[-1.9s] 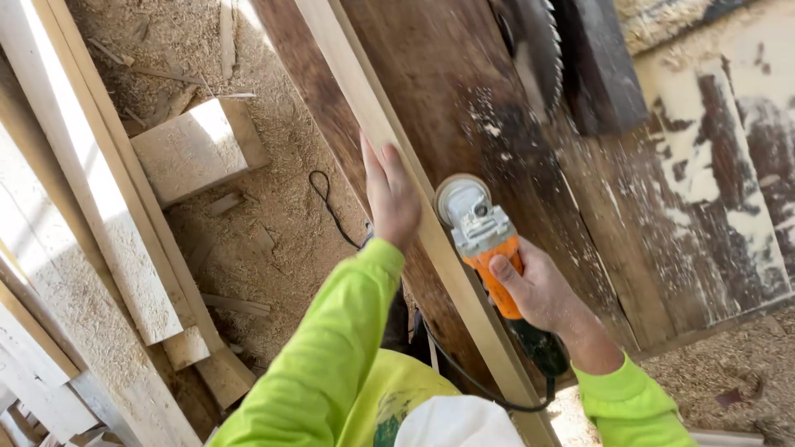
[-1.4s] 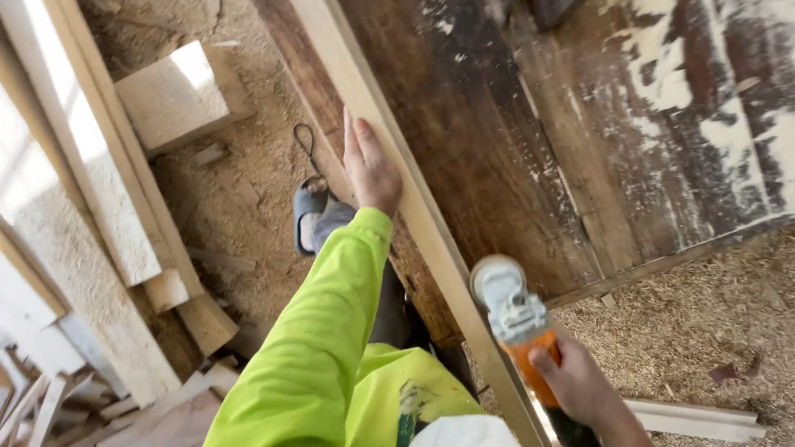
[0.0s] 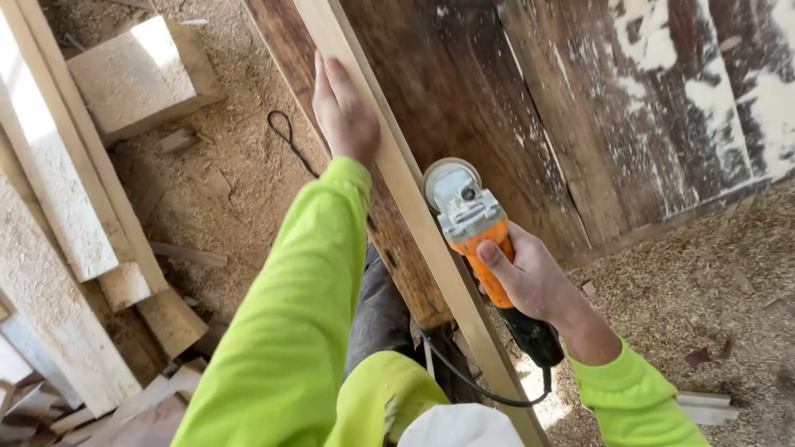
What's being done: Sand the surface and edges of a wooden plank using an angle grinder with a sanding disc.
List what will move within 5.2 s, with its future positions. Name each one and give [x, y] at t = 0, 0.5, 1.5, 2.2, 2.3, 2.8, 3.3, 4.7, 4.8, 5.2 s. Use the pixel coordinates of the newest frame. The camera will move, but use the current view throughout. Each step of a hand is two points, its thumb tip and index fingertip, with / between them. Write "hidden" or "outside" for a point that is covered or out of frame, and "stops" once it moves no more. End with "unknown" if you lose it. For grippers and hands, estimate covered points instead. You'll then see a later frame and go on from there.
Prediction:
orange angle grinder: [489, 258] [601, 410] [441, 159] [504, 268] [518, 308] [471, 195] [461, 187] [457, 199] [497, 252] [605, 415]
long pale wooden plank: [360, 87] [395, 131] [350, 87] [371, 85] [376, 93] [371, 91] [357, 106] [374, 150] [384, 158] [420, 214]
left hand: [331, 58]/[321, 46] [415, 194]/[409, 172] [393, 187]/[377, 166] [336, 65]/[334, 48] [335, 59]/[339, 40] [331, 56]/[336, 42] [304, 49]/[326, 42] [377, 178]/[361, 157] [385, 177]/[368, 155] [403, 173]/[406, 154]
right hand: [486, 250]/[472, 243] [612, 406]/[576, 385] [435, 132]/[422, 144] [506, 266]/[489, 262] [520, 299]/[504, 295] [473, 185]/[459, 195] [459, 175]/[447, 183] [457, 185]/[449, 196] [498, 238]/[486, 247] [606, 409]/[577, 384]

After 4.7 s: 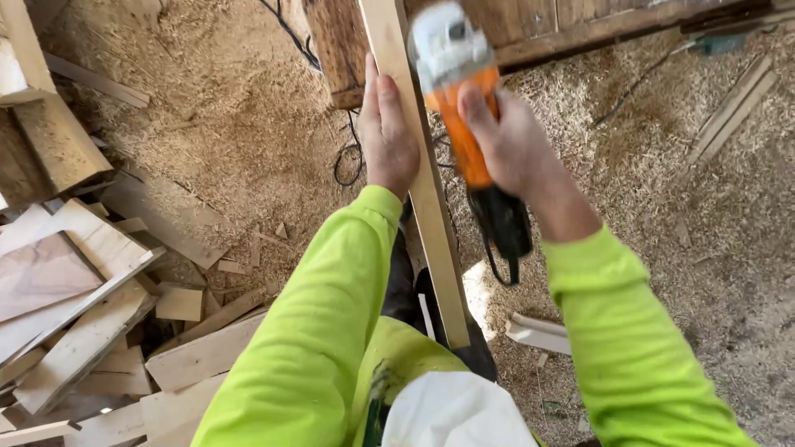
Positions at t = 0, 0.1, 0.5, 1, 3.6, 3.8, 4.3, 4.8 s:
orange angle grinder: [470, 130] [495, 207] [548, 409] [537, 315] hidden outside outside [446, 312]
long pale wooden plank: [391, 56] [405, 75] [441, 167] [460, 161] [408, 75] outside stops
left hand: [383, 79]/[372, 53] [392, 81]/[381, 52] [416, 86]/[426, 67] [439, 90]/[449, 63] [490, 385]/[457, 359] outside outside/[461, 436] [415, 314]/[419, 315]
right hand: [474, 105]/[461, 129] [503, 187]/[484, 202] [553, 403]/[530, 372] [548, 316]/[520, 290] unknown

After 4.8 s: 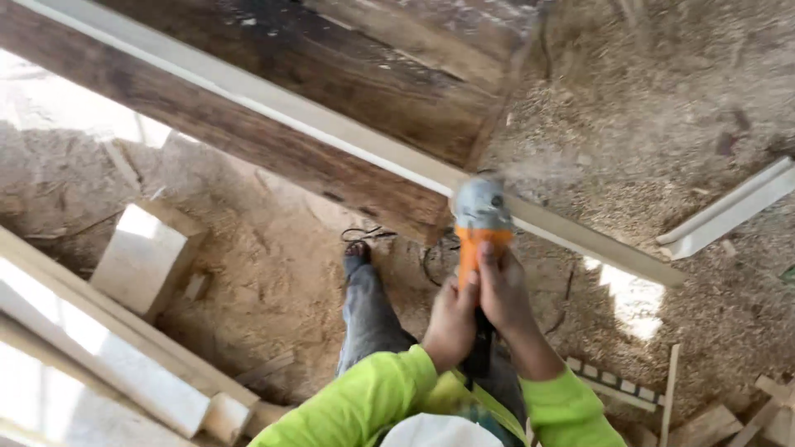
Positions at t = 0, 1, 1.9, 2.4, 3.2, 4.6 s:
orange angle grinder: [479, 263] [566, 314] [521, 285] [285, 137] outside outside
left hand: [466, 281]/[475, 286] [553, 324]/[562, 332] [515, 297]/[514, 303] [263, 142]/[291, 171] outside outside
right hand: [483, 248]/[471, 254] [585, 308]/[566, 302] [532, 273]/[515, 275] [287, 111]/[290, 132] outside outside

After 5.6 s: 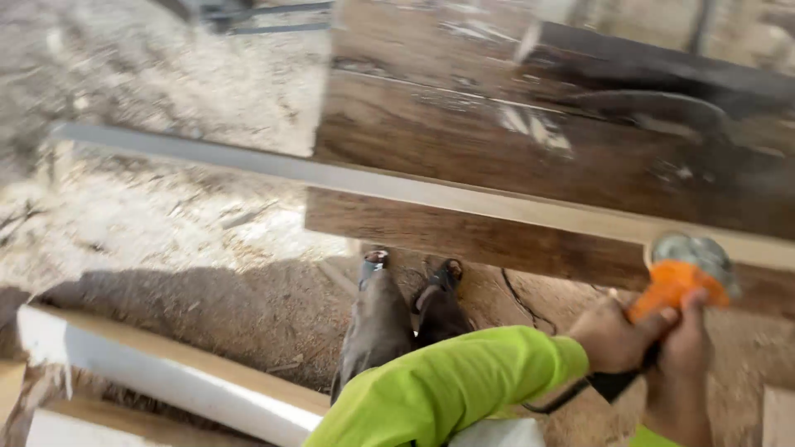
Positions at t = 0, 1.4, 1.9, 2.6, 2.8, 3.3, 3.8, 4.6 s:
orange angle grinder: [658, 304] [632, 330] [782, 365] [634, 325] [758, 366] outside outside outside
left hand: [662, 311]/[633, 317] [616, 357]/[617, 351] [782, 377]/[738, 371] [589, 338]/[599, 326] [709, 377]/[716, 372] outside [757, 391]/[759, 380] outside
right hand: [695, 290]/[658, 278] [651, 334]/[628, 324] outside/[760, 342] [683, 329]/[652, 323] outside/[782, 360] outside outside outside

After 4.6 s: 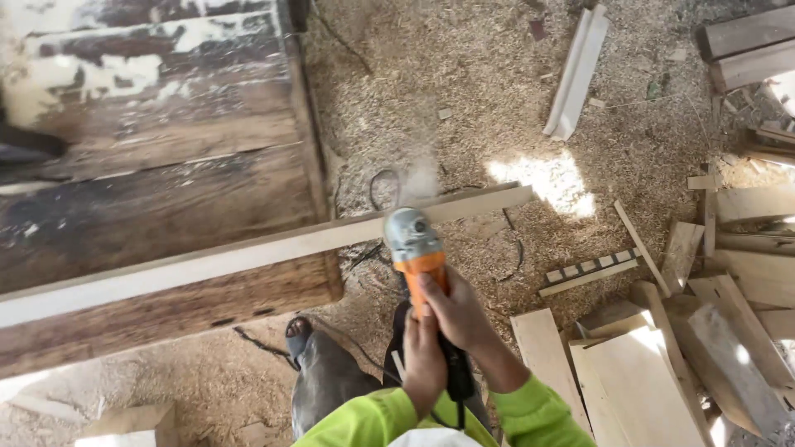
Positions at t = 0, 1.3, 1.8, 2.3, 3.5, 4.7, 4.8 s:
orange angle grinder: [427, 288] outside outside outside [339, 349] [62, 364] [134, 353]
long pale wooden plank: [137, 281] hidden hidden [114, 355] [4, 333] [9, 273] [18, 273]
left hand: [422, 309]/[434, 307] outside outside outside [346, 420]/[328, 370] [4, 299]/outside [8, 299]/outside

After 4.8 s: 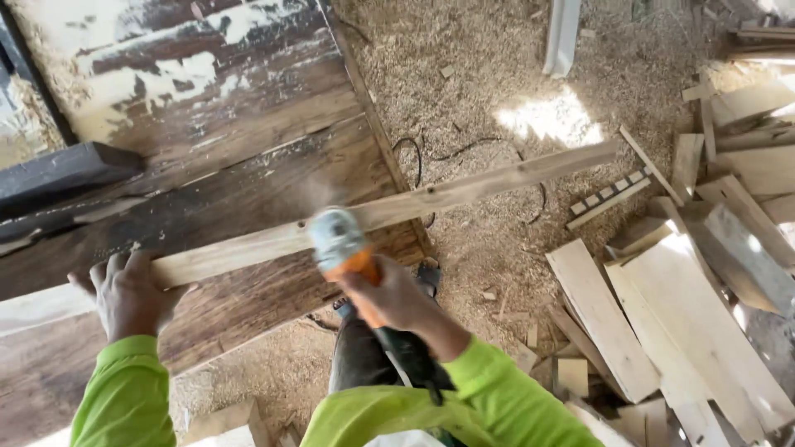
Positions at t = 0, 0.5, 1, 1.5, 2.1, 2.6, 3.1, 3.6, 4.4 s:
orange angle grinder: [365, 286] [617, 213] [563, 246] [598, 244] [629, 234] [422, 284] [152, 358] [442, 248] [269, 297]
long pale wooden plank: [180, 267] [190, 269] [222, 271] [204, 289] [201, 273] [172, 263] stops
left hand: [193, 286]/[155, 259] [201, 282]/[169, 255] [329, 258]/[309, 235] [333, 271]/[313, 245] [336, 255]/[321, 233] [353, 326]/[329, 289] [153, 377]/[177, 346] [436, 263]/[427, 246] [248, 327]/[250, 301]
right hand: [348, 281]/[347, 282] [631, 187]/[595, 208] [563, 231]/[543, 244] [609, 229]/[579, 241] [641, 214]/[610, 230] [413, 262]/[408, 271] [101, 367]/[137, 353] [447, 228]/[438, 232] [267, 274]/[277, 276]

